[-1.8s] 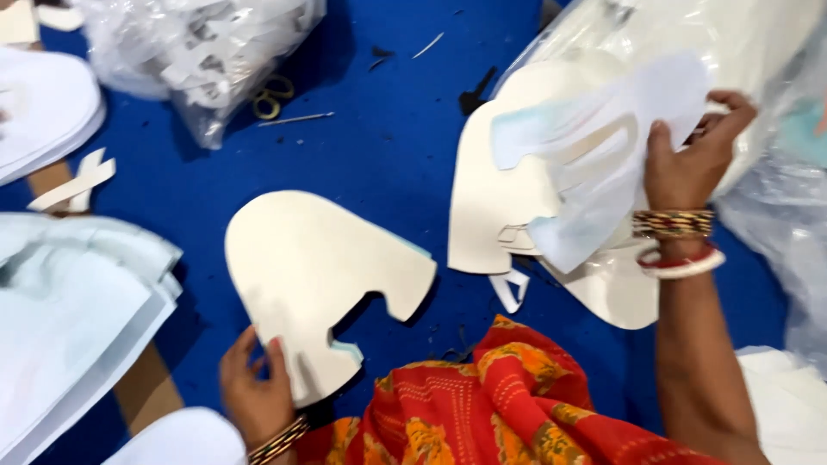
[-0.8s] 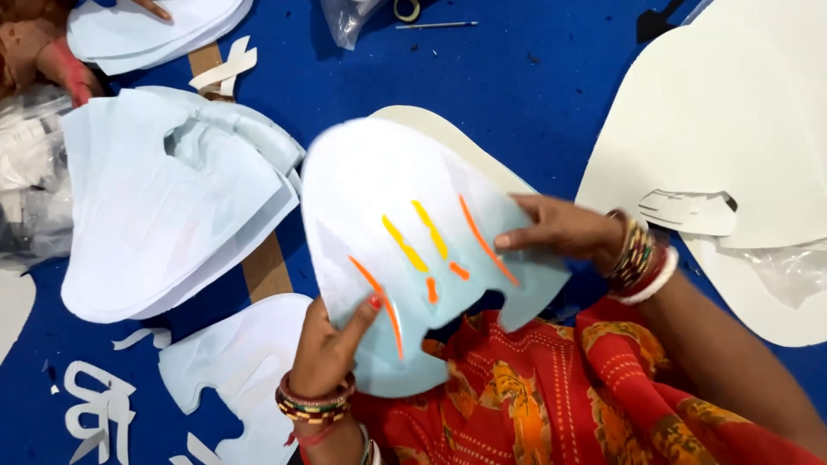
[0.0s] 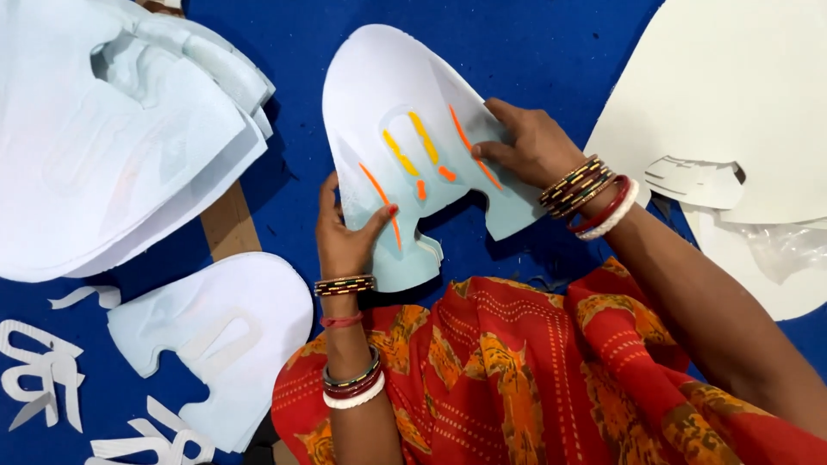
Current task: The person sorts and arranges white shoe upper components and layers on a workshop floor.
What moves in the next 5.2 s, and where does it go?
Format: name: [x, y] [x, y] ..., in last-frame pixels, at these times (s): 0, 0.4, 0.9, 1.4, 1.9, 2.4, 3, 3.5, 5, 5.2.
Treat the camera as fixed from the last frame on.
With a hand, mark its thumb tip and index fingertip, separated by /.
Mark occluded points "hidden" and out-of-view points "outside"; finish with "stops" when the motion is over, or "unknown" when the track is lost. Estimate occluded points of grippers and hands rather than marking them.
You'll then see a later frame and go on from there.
white and mint shoe upper with orange stripes: [408, 145] [405, 146] [402, 148] [404, 147] [404, 147] [407, 148] [408, 150] [411, 150] [409, 164] [402, 166]
left hand: [397, 208]/[352, 171] [392, 207]/[346, 173] [390, 209]/[343, 175] [389, 209]/[342, 175] [389, 209]/[342, 175] [391, 207]/[342, 173] [393, 211]/[346, 178] [405, 252]/[367, 198] [448, 205]/[387, 160] [446, 214]/[381, 168]
right hand: [471, 152]/[484, 109] [466, 151]/[477, 113] [464, 153]/[475, 116] [464, 156]/[477, 121] [466, 157]/[478, 114] [487, 175]/[511, 109] [511, 199]/[508, 130] [434, 178]/[436, 119] [458, 154]/[479, 94] [428, 216]/[407, 158]

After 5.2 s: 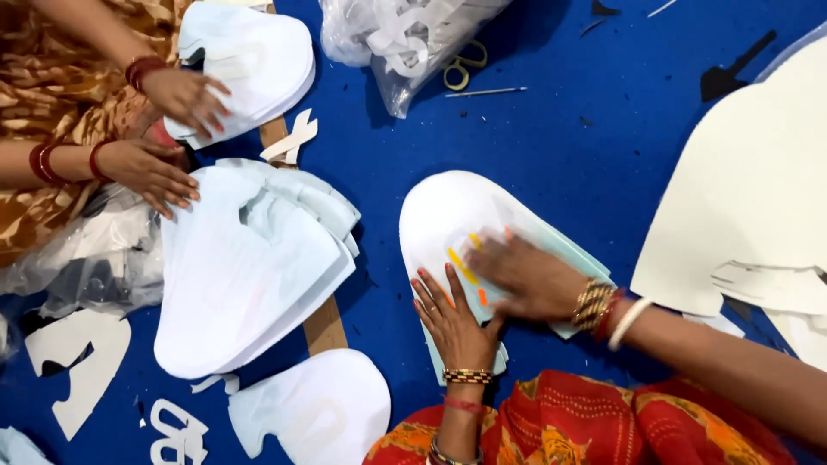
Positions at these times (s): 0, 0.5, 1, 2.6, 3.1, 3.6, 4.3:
white and mint shoe upper with orange stripes: [465, 252] [477, 257] [518, 233] [433, 272] hidden hidden hidden
cream shoe lining sheet: [756, 194] [756, 194] [756, 194] [511, 195] [454, 256] [439, 322] [439, 322]
white and mint shoe upper with orange stripes: [317, 413] [317, 413] [317, 413] [314, 431] [295, 440] [299, 427] [299, 421]
left hand: [510, 304]/[443, 264] [519, 302]/[436, 268] [410, 315]/[393, 306] [405, 371]/[354, 362] [389, 374]/[374, 372] [382, 363]/[381, 364] [382, 360]/[386, 355]
right hand: [491, 308]/[467, 253] [409, 245]/[389, 194] [464, 265]/[449, 222] [647, 171]/[656, 115] [553, 212]/[550, 186] [481, 269]/[472, 251] [389, 359]/[398, 358]

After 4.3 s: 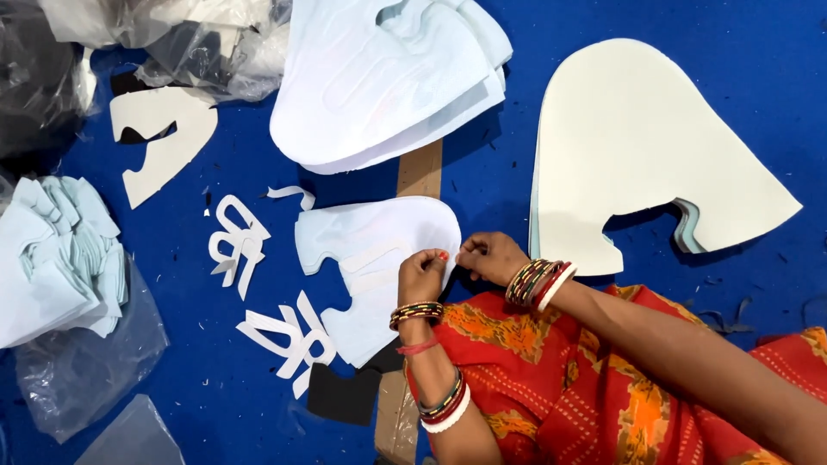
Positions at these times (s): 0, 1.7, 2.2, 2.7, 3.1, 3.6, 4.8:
white and mint shoe upper with orange stripes: [375, 267] [300, 264] [514, 338] [757, 101] hidden outside [629, 150]
left hand: [442, 260]/[446, 258] [225, 291]/[258, 270] [427, 281]/[432, 276] [467, 215]/[481, 193] [569, 235]/[495, 190] [561, 253]/[497, 163] [557, 210]/[528, 186]
right hand: [458, 257]/[463, 261] [496, 328]/[542, 207] [602, 292]/[602, 174] [734, 159]/[732, 112] outside outside [661, 175]/[682, 136]

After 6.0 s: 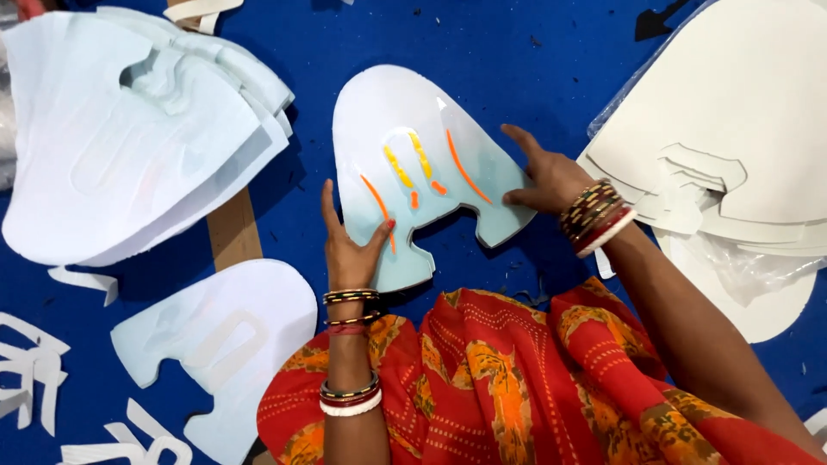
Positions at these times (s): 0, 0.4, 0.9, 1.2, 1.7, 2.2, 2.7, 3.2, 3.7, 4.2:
white and mint shoe upper with orange stripes: [408, 165] [410, 163] [413, 160] [416, 164] [416, 149] [412, 152] [414, 149] [436, 152] stops
cream shoe lining sheet: [730, 103] [730, 103] [730, 103] [730, 103] [730, 103] [730, 103] [730, 103] [730, 103] [740, 105] [453, 150]
left hand: [394, 225]/[326, 180] [397, 250]/[368, 208] [396, 254]/[367, 228] [417, 209]/[395, 170] [432, 214]/[365, 175] [449, 213]/[366, 173] [419, 222]/[341, 165] [374, 194]/[342, 161] [398, 203]/[383, 176] [407, 217]/[394, 181]
right hand: [501, 200]/[511, 125] [508, 193]/[509, 141] [507, 193]/[509, 149] [417, 208]/[412, 151] [385, 212]/[371, 161] [386, 92]/[411, 44] [396, 188]/[393, 139] [712, 153]/[801, 137] [755, 164]/[792, 157] [458, 273]/[467, 237]

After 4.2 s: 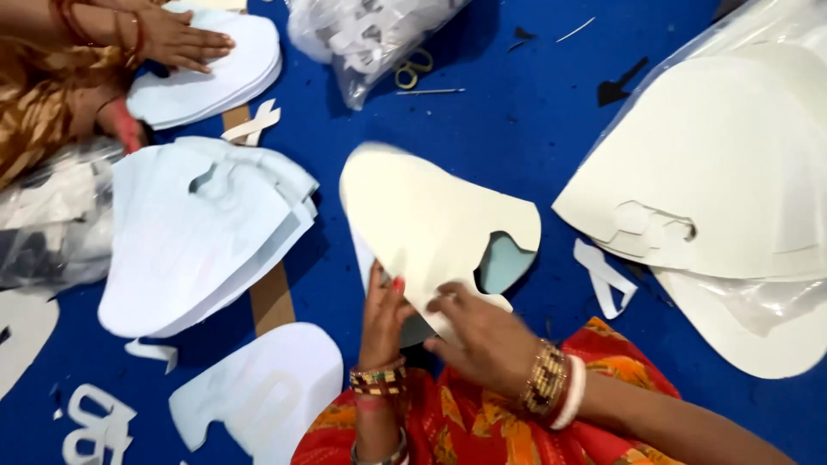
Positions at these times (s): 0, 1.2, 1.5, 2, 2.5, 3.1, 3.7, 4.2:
cream shoe lining sheet: [426, 226] [380, 272] stops
white and mint shoe upper with orange stripes: [265, 394] [264, 411] [262, 407] [258, 405] outside [227, 434] outside outside
white and mint shoe upper, plain side up: hidden hidden hidden hidden hidden [307, 370] [284, 386] [293, 391]
left hand: [400, 283]/[390, 251] [350, 354]/[331, 354] [325, 360]/[325, 358] [311, 366]/[314, 360] outside outside outside outside
right hand: [441, 332]/[447, 299] [370, 325]/[365, 303] [344, 350]/[349, 340] [328, 354]/[340, 345] [308, 368]/[322, 354] [338, 349]/[324, 307] [342, 348]/[333, 322] [329, 339]/[326, 314]

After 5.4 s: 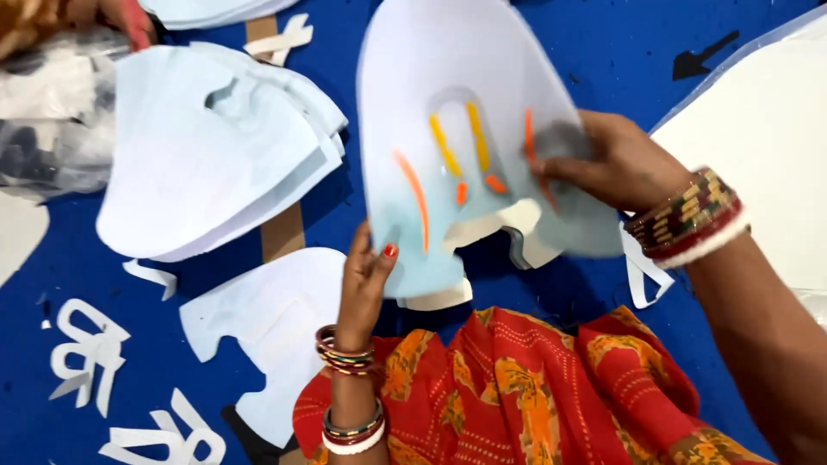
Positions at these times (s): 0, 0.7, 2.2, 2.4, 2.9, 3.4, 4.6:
white and mint shoe upper with orange stripes: [459, 142] [594, 99] [455, 188] stops
left hand: [397, 248]/[388, 215] [465, 246]/[418, 201] [433, 240]/[416, 226] [432, 240]/[416, 225] [434, 240]/[416, 225] [435, 241]/[416, 227] [440, 250]/[408, 218]
right hand: [543, 174]/[533, 139] [662, 152]/[671, 119] [510, 200]/[523, 159] [509, 198]/[520, 161] [509, 199]/[519, 159] [537, 235]/[537, 156] [499, 200]/[501, 161]

